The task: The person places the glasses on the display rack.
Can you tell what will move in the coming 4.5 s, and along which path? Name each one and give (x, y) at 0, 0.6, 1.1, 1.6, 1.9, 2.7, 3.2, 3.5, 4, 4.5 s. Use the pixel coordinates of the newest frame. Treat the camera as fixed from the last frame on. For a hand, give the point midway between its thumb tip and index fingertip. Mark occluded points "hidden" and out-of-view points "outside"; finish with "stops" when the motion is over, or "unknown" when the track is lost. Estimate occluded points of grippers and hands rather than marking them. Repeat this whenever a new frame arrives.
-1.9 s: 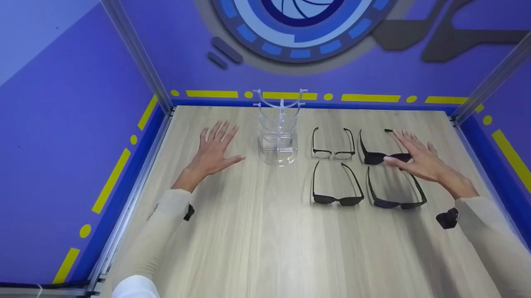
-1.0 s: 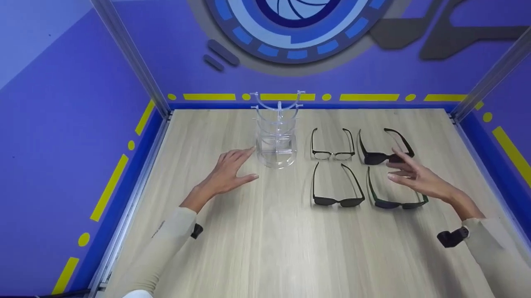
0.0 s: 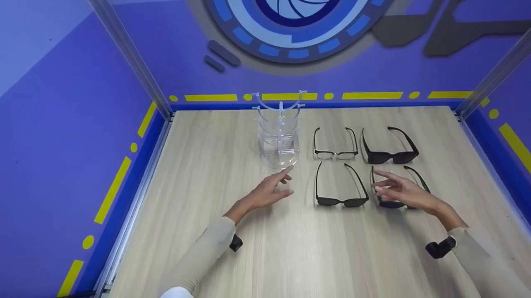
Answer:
slim black sunglasses: (342, 201) (342, 201) (342, 201) (337, 205) (336, 207) (326, 208) (316, 206) (314, 205) (307, 199) (302, 193)
left hand: (295, 181) (306, 189) (314, 191) (318, 192) (316, 195) (305, 196) (294, 194) (292, 194) (286, 189) (282, 183)
right hand: (379, 183) (370, 187) (368, 191) (363, 195) (362, 197) (355, 197) (342, 195) (341, 194) (335, 189) (331, 183)

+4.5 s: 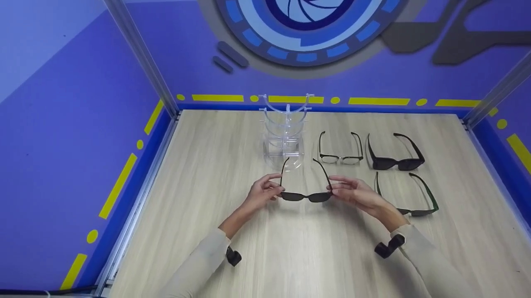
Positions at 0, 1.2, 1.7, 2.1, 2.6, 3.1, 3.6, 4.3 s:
slim black sunglasses: (306, 196) (297, 175) (293, 168) (290, 161) (288, 152) (285, 150) stops
left hand: (286, 186) (276, 167) (272, 162) (270, 155) (269, 147) stops
right hand: (335, 187) (324, 168) (320, 162) (316, 156) (314, 147) (311, 146) stops

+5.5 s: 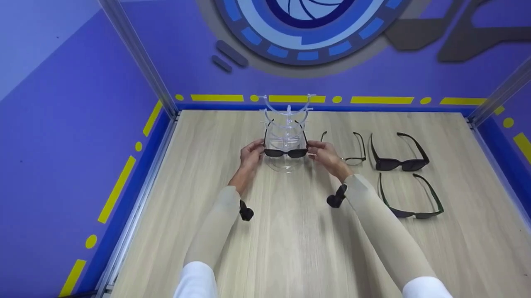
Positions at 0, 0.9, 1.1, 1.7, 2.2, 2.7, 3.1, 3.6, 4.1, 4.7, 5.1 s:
green-framed sunglasses: (415, 214) (415, 214) (415, 214) (415, 214) (415, 214) (415, 214) (415, 214) (413, 216) (412, 219) (403, 223) (377, 222)
left hand: (267, 148) (261, 160) (265, 166) (296, 183) (325, 194) (352, 199) (374, 193) (386, 200) (385, 200) (373, 204) (354, 202)
right hand: (311, 149) (323, 161) (332, 166) (384, 172) (429, 182) (453, 193) (447, 199) (443, 206) (443, 210) (432, 212) (409, 213)

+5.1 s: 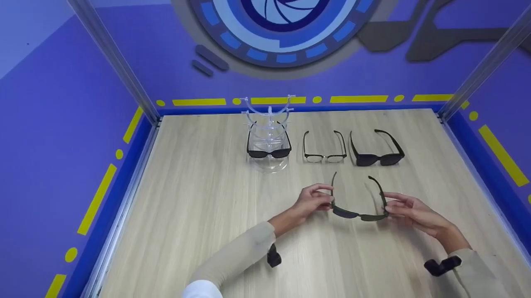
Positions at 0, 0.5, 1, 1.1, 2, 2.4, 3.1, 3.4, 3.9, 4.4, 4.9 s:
green-framed sunglasses: (359, 215) (336, 212) (315, 215) (311, 216) (305, 213) (305, 206) (299, 197) (297, 193) (293, 186) (287, 176) (280, 169)
left hand: (336, 197) (312, 197) (289, 197) (286, 197) (281, 198) (279, 192) (272, 183) (269, 179) (266, 173) (261, 165) (256, 158)
right hand: (388, 205) (362, 199) (340, 200) (338, 200) (332, 196) (333, 190) (328, 182) (326, 178) (323, 173) (317, 164) (310, 158)

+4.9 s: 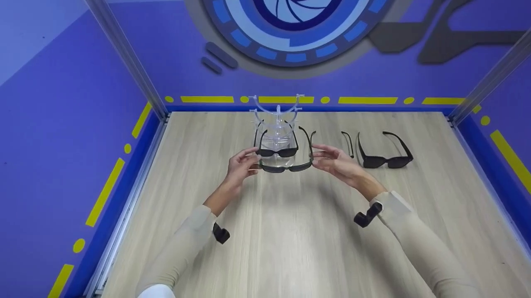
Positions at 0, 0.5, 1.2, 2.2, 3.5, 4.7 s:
green-framed sunglasses: (287, 168) (284, 161) (279, 149) (276, 140) stops
left hand: (263, 156) (260, 150) (259, 141) (257, 133) (256, 134) (263, 158)
right hand: (317, 158) (312, 151) (309, 142) (303, 136) (303, 138) (326, 159)

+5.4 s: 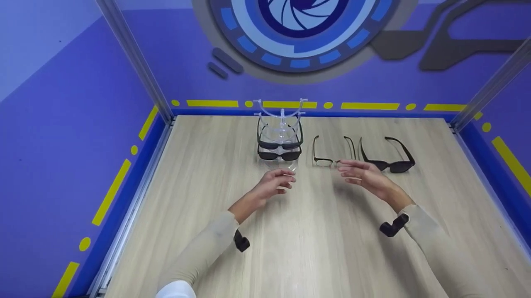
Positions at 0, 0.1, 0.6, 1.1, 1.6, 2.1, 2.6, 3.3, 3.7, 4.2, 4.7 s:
thick black sunglasses: (388, 165) (388, 165) (388, 165) (388, 165) (388, 165) (388, 165) (388, 165) (389, 165) (390, 170) (395, 175) (396, 180)
left hand: (297, 180) (300, 181) (312, 183) (328, 186) (344, 190) (359, 180) (369, 174) (373, 167) (372, 166) (373, 167) (375, 169)
right hand: (345, 169) (348, 169) (362, 173) (388, 180) (411, 181) (423, 178) (421, 168) (416, 166) (416, 168) (419, 172) (422, 180)

